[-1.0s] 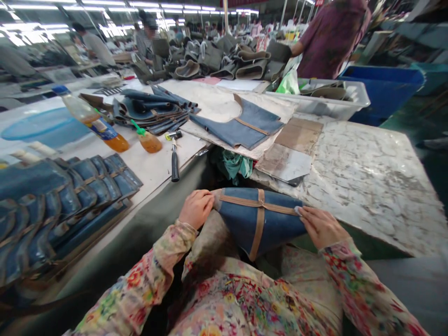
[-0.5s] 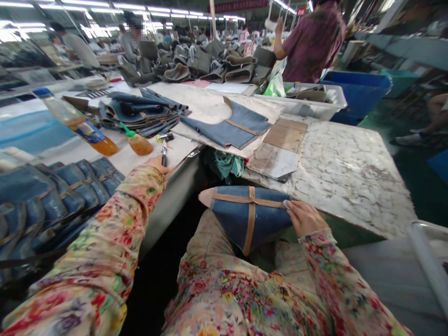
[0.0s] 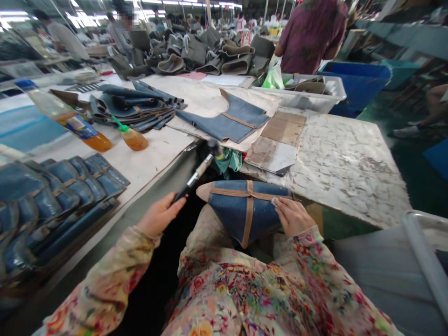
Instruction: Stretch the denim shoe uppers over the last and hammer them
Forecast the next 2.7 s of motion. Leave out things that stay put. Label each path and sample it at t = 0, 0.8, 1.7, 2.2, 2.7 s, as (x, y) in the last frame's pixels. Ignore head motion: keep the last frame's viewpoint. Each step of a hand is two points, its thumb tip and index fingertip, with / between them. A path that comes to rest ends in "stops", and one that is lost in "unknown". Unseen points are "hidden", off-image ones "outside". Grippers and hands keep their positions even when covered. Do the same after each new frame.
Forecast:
black-handled hammer: (197, 175) (226, 206) (228, 204) (222, 197) (160, 154)
left hand: (185, 200)/(187, 199) (209, 228)/(213, 224) (210, 222)/(212, 223) (204, 217)/(206, 212) (159, 168)/(153, 166)
right hand: (278, 209)/(273, 201) (275, 212)/(271, 202) (276, 213)/(271, 203) (277, 215)/(274, 202) (291, 197)/(290, 201)

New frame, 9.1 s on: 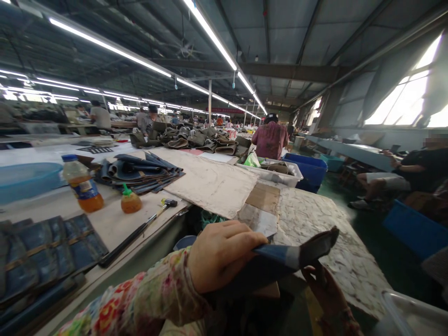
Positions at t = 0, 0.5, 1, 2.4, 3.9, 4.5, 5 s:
blue denim shoe upper with tan strips: (273, 263) (266, 249) (262, 232) (238, 289) (236, 278) (234, 280) (234, 276)
left hand: (254, 252)/(268, 246) (253, 228)/(264, 222) (250, 213)/(259, 205) (196, 295)/(195, 289) (249, 290)/(256, 277) (270, 291)/(271, 276) (281, 291)/(279, 280)
right hand: (302, 273)/(305, 265) (305, 266)/(308, 263) (305, 257)/(309, 257) (268, 258)/(279, 263) (283, 314)/(279, 290) (284, 316)/(280, 290) (291, 293)/(289, 274)

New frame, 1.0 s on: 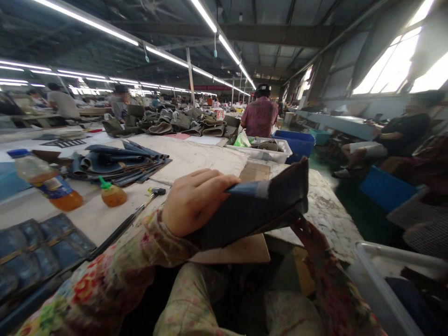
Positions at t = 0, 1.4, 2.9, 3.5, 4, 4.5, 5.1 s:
blue denim shoe upper with tan strips: (249, 210) (231, 261) (229, 253) (227, 255) (227, 251) stops
left hand: (228, 193)/(239, 184) (192, 272)/(192, 267) (241, 261)/(247, 249) (260, 259)/(261, 247) (270, 258)/(268, 249) (258, 257)/(258, 250) (227, 258)/(232, 245)
right hand: (292, 227)/(295, 226) (258, 231)/(268, 235) (272, 275)/(268, 257) (272, 277)/(269, 257) (278, 258)/(277, 243) (267, 258)/(262, 247) (237, 255)/(233, 244)

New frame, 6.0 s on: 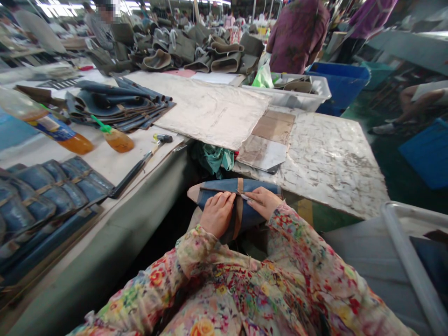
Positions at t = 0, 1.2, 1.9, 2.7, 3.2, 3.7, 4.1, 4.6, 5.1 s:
left hand: (231, 207)/(235, 195) (235, 204)/(240, 200) (233, 204)/(239, 198) (220, 202)/(226, 194) (199, 200)/(200, 193) (203, 201)/(210, 192) (232, 206)/(237, 196) (238, 205)/(243, 199) (231, 202)/(236, 197)
right hand: (248, 202)/(242, 195) (247, 201)/(242, 195) (253, 202)/(247, 195) (231, 199)/(225, 196) (205, 196)/(202, 196) (239, 197)/(233, 195) (253, 204)/(247, 197) (250, 204)/(242, 199) (253, 205)/(247, 198)

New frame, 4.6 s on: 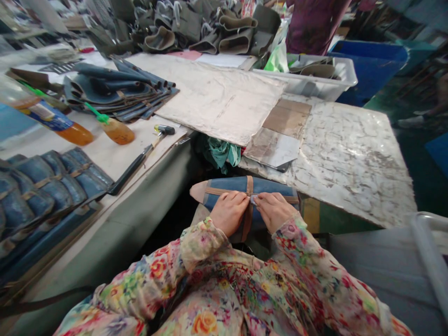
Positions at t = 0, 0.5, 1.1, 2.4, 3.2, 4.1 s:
black-handled hammer: (143, 157) (143, 157) (149, 151) (231, 204) (255, 207) (171, 206)
left hand: (245, 207)/(250, 201) (237, 204)/(243, 198) (149, 160)/(148, 166) (217, 219)/(219, 218) (239, 221)/(234, 223) (159, 221)/(161, 217)
right hand: (259, 207)/(249, 201) (262, 208)/(254, 200) (269, 215)/(263, 204) (276, 224)/(271, 210) (279, 228)/(272, 212) (284, 222)/(282, 205)

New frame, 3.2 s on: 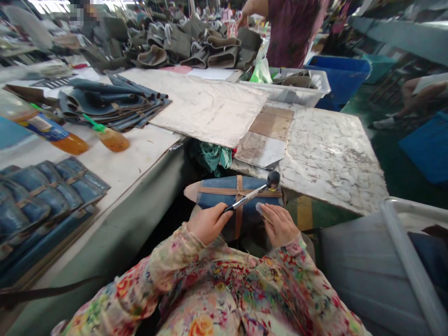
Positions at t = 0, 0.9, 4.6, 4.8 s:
black-handled hammer: (244, 201) (166, 205) (125, 171) (125, 171)
left hand: (230, 213)/(226, 217) (154, 219)/(157, 217) (215, 176)/(218, 175) (187, 151)/(190, 146)
right hand: (267, 220)/(260, 206) (272, 214)/(269, 198) (271, 185)/(266, 179) (224, 184)/(211, 177)

